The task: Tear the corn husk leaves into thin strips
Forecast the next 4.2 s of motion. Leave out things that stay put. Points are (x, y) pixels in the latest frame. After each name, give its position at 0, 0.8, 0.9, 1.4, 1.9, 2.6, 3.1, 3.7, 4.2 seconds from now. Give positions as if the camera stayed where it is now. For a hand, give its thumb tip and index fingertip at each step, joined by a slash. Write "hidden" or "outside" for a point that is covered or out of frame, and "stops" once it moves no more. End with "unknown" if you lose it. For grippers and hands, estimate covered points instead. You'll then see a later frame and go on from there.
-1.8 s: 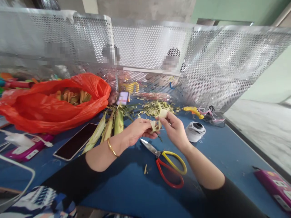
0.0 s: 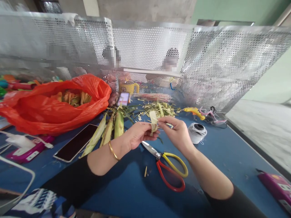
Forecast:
folded pale green corn husk piece: (154, 122) (157, 123) (157, 124) (155, 129) (153, 122) (150, 126) (150, 124) (157, 134) (148, 120)
left hand: (158, 127)/(159, 129) (155, 123)/(160, 126) (154, 124)/(160, 127) (157, 127)/(160, 131) (153, 126)/(153, 126) (154, 127)/(158, 127) unknown
right hand: (159, 123)/(156, 124) (162, 123)/(160, 126) (162, 124)/(160, 126) (159, 127)/(156, 124) (155, 128)/(152, 130) (145, 143)/(142, 142) (143, 143)/(143, 145) (156, 125)/(160, 130) (161, 119)/(162, 129)

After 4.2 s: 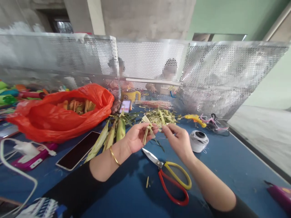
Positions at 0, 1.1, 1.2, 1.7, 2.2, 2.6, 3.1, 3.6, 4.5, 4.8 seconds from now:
folded pale green corn husk piece: (150, 127) (151, 126) (152, 127) (151, 128) (151, 129) (152, 128) (153, 132) (155, 138) (153, 128) (153, 125)
left hand: (150, 125)/(156, 125) (162, 131)/(155, 132) (161, 130)/(155, 132) (155, 130)/(154, 128) (156, 132)/(153, 130) (156, 131)/(156, 130) (158, 128)/(153, 133) (161, 138)/(156, 142) (159, 128)/(158, 130) (160, 131)/(159, 129)
right hand: (161, 126)/(163, 136) (159, 135)/(161, 142) (160, 136)/(162, 142) (160, 138)/(161, 145) (163, 147)/(164, 153) (161, 146)/(161, 151) (157, 132)/(161, 138) (162, 133)/(163, 138) (166, 124)/(166, 129) (150, 136)/(151, 141)

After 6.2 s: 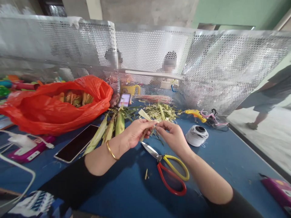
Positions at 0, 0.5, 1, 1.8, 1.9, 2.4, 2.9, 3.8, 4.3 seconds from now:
folded pale green corn husk piece: (151, 123) (153, 126) (152, 129) (156, 130) (153, 123) (152, 121) (150, 121) (150, 124) (153, 127)
left hand: (156, 122)/(153, 126) (159, 124)/(153, 128) (157, 127)/(153, 132) (162, 131)/(160, 135) (159, 126)/(160, 126) (158, 123)/(159, 123) (157, 123)/(157, 122) (156, 124)/(151, 128) (160, 130)/(155, 134)
right hand: (156, 128)/(156, 132) (160, 130)/(161, 136) (159, 128)/(161, 133) (163, 122)/(161, 125) (161, 123)/(160, 128) (152, 131)/(153, 138) (152, 135)/(155, 140) (159, 126)/(160, 134) (161, 128)/(162, 134)

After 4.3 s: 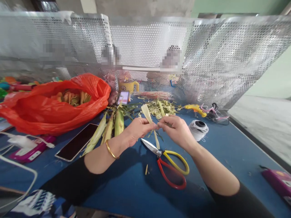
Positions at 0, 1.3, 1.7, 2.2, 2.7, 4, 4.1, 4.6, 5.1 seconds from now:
folded pale green corn husk piece: (152, 124) (153, 123) (149, 121) (149, 118) (149, 121) (146, 118) (148, 119) (150, 121) (145, 121)
left hand: (159, 126)/(154, 130) (156, 120)/(157, 127) (158, 120)/(153, 127) (151, 115)/(149, 120) (155, 118)/(156, 123) (152, 118)/(155, 119) (154, 120)/(157, 119) (157, 123)/(158, 122) (151, 118)/(152, 119)
right hand: (160, 124)/(161, 130) (164, 115)/(163, 119) (155, 124)/(158, 131) (165, 120)/(164, 124) (153, 125)/(153, 128) (159, 122)/(158, 122) (156, 123)/(156, 125) (152, 130)/(155, 138) (154, 126)/(153, 127)

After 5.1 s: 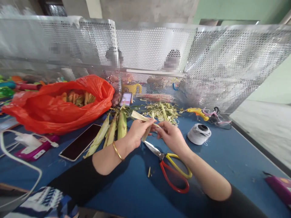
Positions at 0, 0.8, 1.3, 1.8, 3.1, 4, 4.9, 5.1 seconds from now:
folded pale green corn husk piece: (148, 123) (159, 142) (153, 127) (153, 125) (157, 127) (159, 126) (154, 122) (153, 122)
left hand: (155, 120)/(156, 121) (168, 138)/(163, 146) (156, 123)/(158, 126) (158, 125)/(159, 123) (161, 129)/(160, 124) (162, 132)/(163, 129) (159, 125)/(156, 124) (157, 124)/(155, 124)
right hand: (157, 128)/(157, 129) (160, 127)/(162, 132) (158, 130)/(158, 134) (159, 128)/(159, 131) (159, 125)/(160, 126) (162, 124)/(164, 128) (158, 128)/(158, 132) (160, 126)/(158, 127)

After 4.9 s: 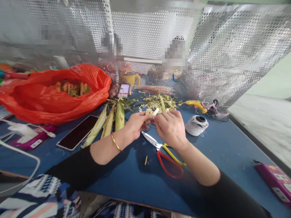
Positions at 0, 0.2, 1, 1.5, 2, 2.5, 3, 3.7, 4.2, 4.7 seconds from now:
folded pale green corn husk piece: (152, 113) (150, 113) (154, 115) (154, 117) (155, 119) (156, 124) (162, 130) (156, 121) (153, 115) (153, 115)
left hand: (156, 117)/(154, 115) (155, 115)/(153, 115) (155, 115)/(151, 114) (155, 117)/(153, 116) (156, 121)/(157, 119) (155, 126)/(160, 127) (163, 137)/(162, 141) (163, 122)/(159, 127) (158, 119)/(154, 120) (159, 116)/(154, 119)
right hand: (156, 119)/(155, 123) (157, 117)/(155, 118) (157, 119)/(155, 118) (158, 116)/(161, 124) (159, 119)/(159, 127) (156, 118)/(158, 123) (161, 113)/(163, 118) (158, 117)/(160, 123) (148, 127)/(147, 130) (153, 126)/(150, 128)

